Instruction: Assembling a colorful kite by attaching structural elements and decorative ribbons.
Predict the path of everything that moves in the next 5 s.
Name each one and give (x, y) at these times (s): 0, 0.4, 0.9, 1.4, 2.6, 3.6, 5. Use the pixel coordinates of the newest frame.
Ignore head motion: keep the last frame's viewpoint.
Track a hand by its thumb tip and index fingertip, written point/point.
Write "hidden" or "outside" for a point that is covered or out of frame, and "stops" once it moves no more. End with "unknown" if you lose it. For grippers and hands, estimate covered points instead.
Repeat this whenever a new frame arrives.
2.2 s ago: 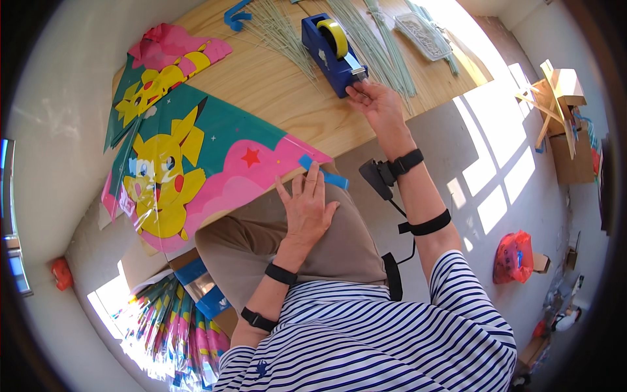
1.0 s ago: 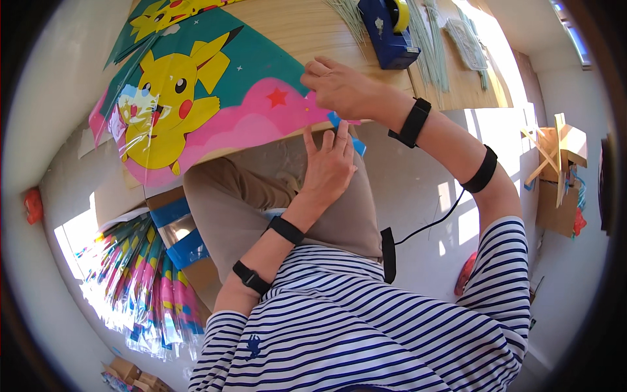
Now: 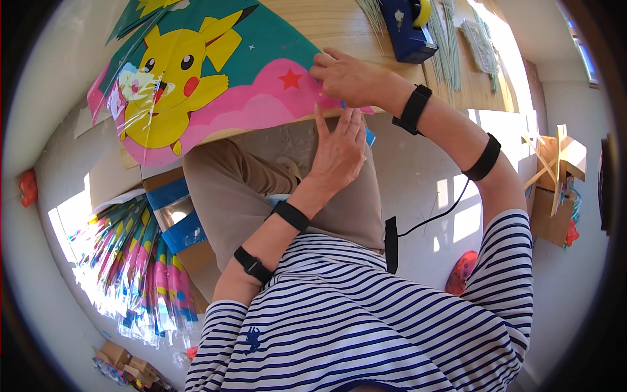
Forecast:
Pikachu kite sheet: (206, 83) (205, 85) (207, 82) (204, 76) (297, 50) (282, 62) (244, 65)
blue ribbon tail: (368, 135) (369, 136) (372, 137) (370, 137) (240, 129) stops
left hand: (361, 156)/(362, 121) (360, 157)/(362, 120) (361, 158)/(363, 122) (358, 158)/(362, 124) (254, 85)/(244, 65) (190, 96)/(196, 76) (169, 141)/(173, 132)
right hand: (341, 94)/(339, 95) (338, 85)/(334, 85) (350, 97)/(358, 90) (342, 93)/(353, 89) (311, 87)/(320, 62) (355, 39)/(357, 34) (273, 1)/(272, 0)

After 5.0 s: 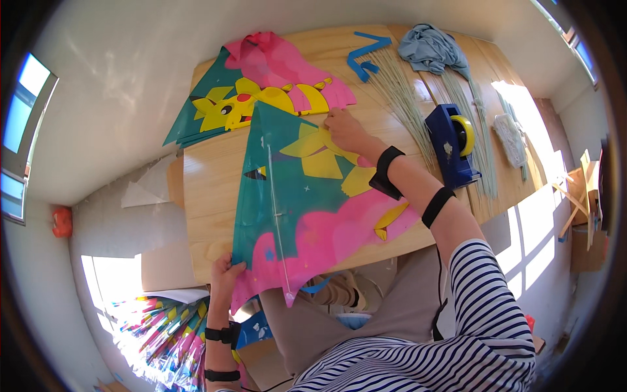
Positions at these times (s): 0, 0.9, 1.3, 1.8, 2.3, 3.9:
Pikachu kite sheet: (306, 191) (321, 175) (325, 165) stops
blue ribbon tail: hidden hidden hidden hidden (401, 280) (440, 301)
bunch of blue ribbons: (362, 56) (370, 53) (365, 238) (380, 321) (409, 319) outside
left hand: (243, 265)/(246, 257) (250, 239)/(241, 226) (363, 279)/(356, 239) (367, 309)/(357, 299) (388, 320)/(393, 282) outside
right hand: (331, 130)/(329, 128) (372, 77)/(369, 73) (391, 248)/(379, 217) (403, 310)/(401, 306) (433, 292)/(431, 290) (457, 307)/(456, 308)

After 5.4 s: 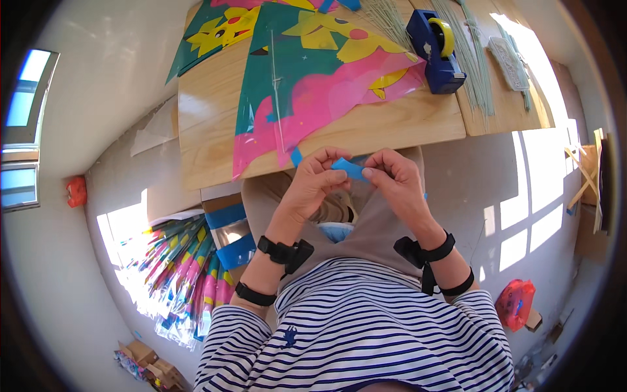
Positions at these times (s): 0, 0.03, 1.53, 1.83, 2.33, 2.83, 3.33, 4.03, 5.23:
Pikachu kite sheet: (304, 73) (304, 73) (294, 88) (295, 88) (285, 97) (285, 97) (285, 97) (286, 92) (290, 91)
blue ribbon tail: (349, 170) (339, 174) (311, 175) (311, 180) (271, 197) (233, 196) (298, 179) (301, 166) (298, 153)
left hand: (344, 170)/(352, 155) (331, 176)/(336, 160) (305, 184)/(297, 159) (304, 184)/(300, 161) (267, 195)/(269, 173) (167, 186)/(174, 181) (299, 174)/(299, 176) (294, 179)/(296, 161) (298, 179)/(297, 156)
right hand: (369, 172)/(370, 170) (358, 176)/(359, 174) (316, 169)/(315, 171) (313, 171)/(312, 172) (284, 197)/(283, 199) (295, 220)/(289, 210) (302, 199)/(297, 187) (302, 183)/(303, 188) (302, 184)/(301, 189)

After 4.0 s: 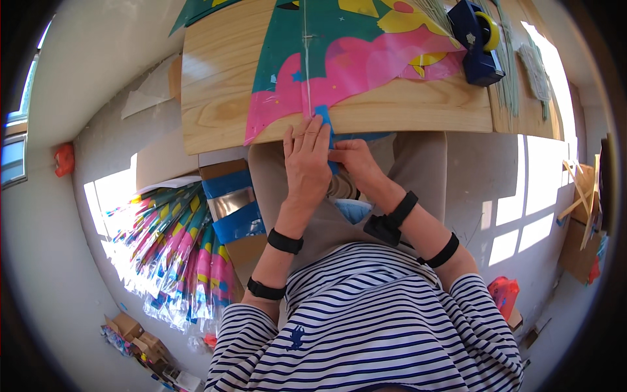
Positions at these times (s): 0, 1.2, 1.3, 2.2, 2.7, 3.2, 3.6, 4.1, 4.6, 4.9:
Pikachu kite sheet: (333, 47) (334, 47) (334, 47) (335, 44) (333, 44) (346, 36) (363, 35) (356, 34) stops
blue ribbon tail: (328, 132) (324, 118) (324, 118) (319, 110) (321, 111) (320, 111) (322, 112) (314, 114) stops
right hand: (325, 151)/(325, 157) (322, 153)/(321, 158) (321, 153)/(319, 158) (326, 103)/(330, 99) (324, 101)/(332, 97) (321, 92)/(328, 91) (499, 66)/(502, 70) (501, 62)/(498, 65) (494, 57)/(494, 64) (495, 71)/(491, 73)

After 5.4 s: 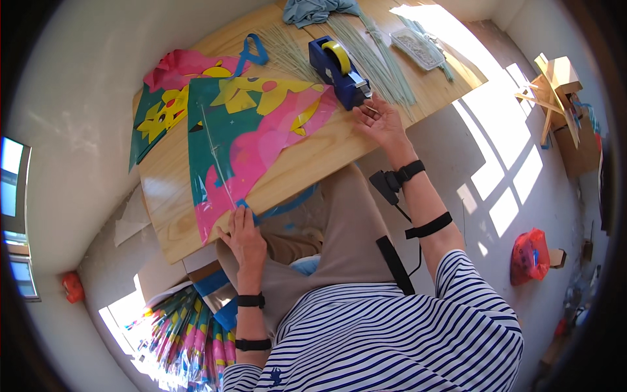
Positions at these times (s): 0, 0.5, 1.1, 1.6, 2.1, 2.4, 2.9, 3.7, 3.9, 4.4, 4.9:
Pikachu kite sheet: (242, 132) (239, 133) (232, 144) (226, 144) (229, 145) stops
piece of clear tape: (366, 96) (366, 97) (276, 153) (237, 190) (243, 195) (244, 196) (245, 197) (245, 197) hidden hidden hidden
left hand: (255, 230)/(248, 211) (254, 228)/(251, 210) (257, 227)/(252, 208) (261, 227)/(252, 211) (263, 229)/(254, 210) (264, 228)/(253, 210) stops
right hand: (374, 96)/(369, 101) (367, 89)/(369, 92) (274, 150)/(276, 147) (240, 186)/(239, 184) (244, 191)/(246, 189) (245, 191)/(248, 189) (246, 192)/(248, 189) (240, 188)/(241, 182) (239, 184)/(241, 175) (247, 192)/(248, 186) (247, 191)/(251, 183)

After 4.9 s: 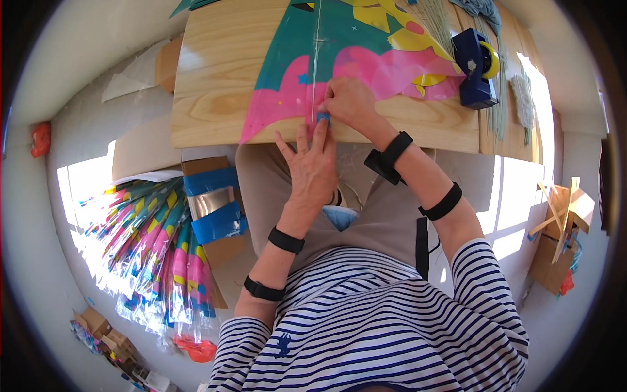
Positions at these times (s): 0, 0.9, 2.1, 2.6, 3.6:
Pikachu kite sheet: (343, 49) (355, 44) (303, 75) (300, 79) (292, 83)
blue ribbon tail: (371, 158) (371, 158) (371, 158) (184, 156) (168, 171)
blue ribbon tail: (323, 118) (320, 132) (320, 132) (184, 147) (178, 166)
left hand: (327, 159)/(326, 129) (301, 125)/(297, 124) (296, 145)/(304, 146) (216, 133)/(211, 130) (177, 172)/(178, 168)
right hand: (323, 106)/(332, 102) (350, 112)/(357, 116) (373, 92)/(366, 88) (389, 101)/(381, 98) (387, 120)/(390, 98)

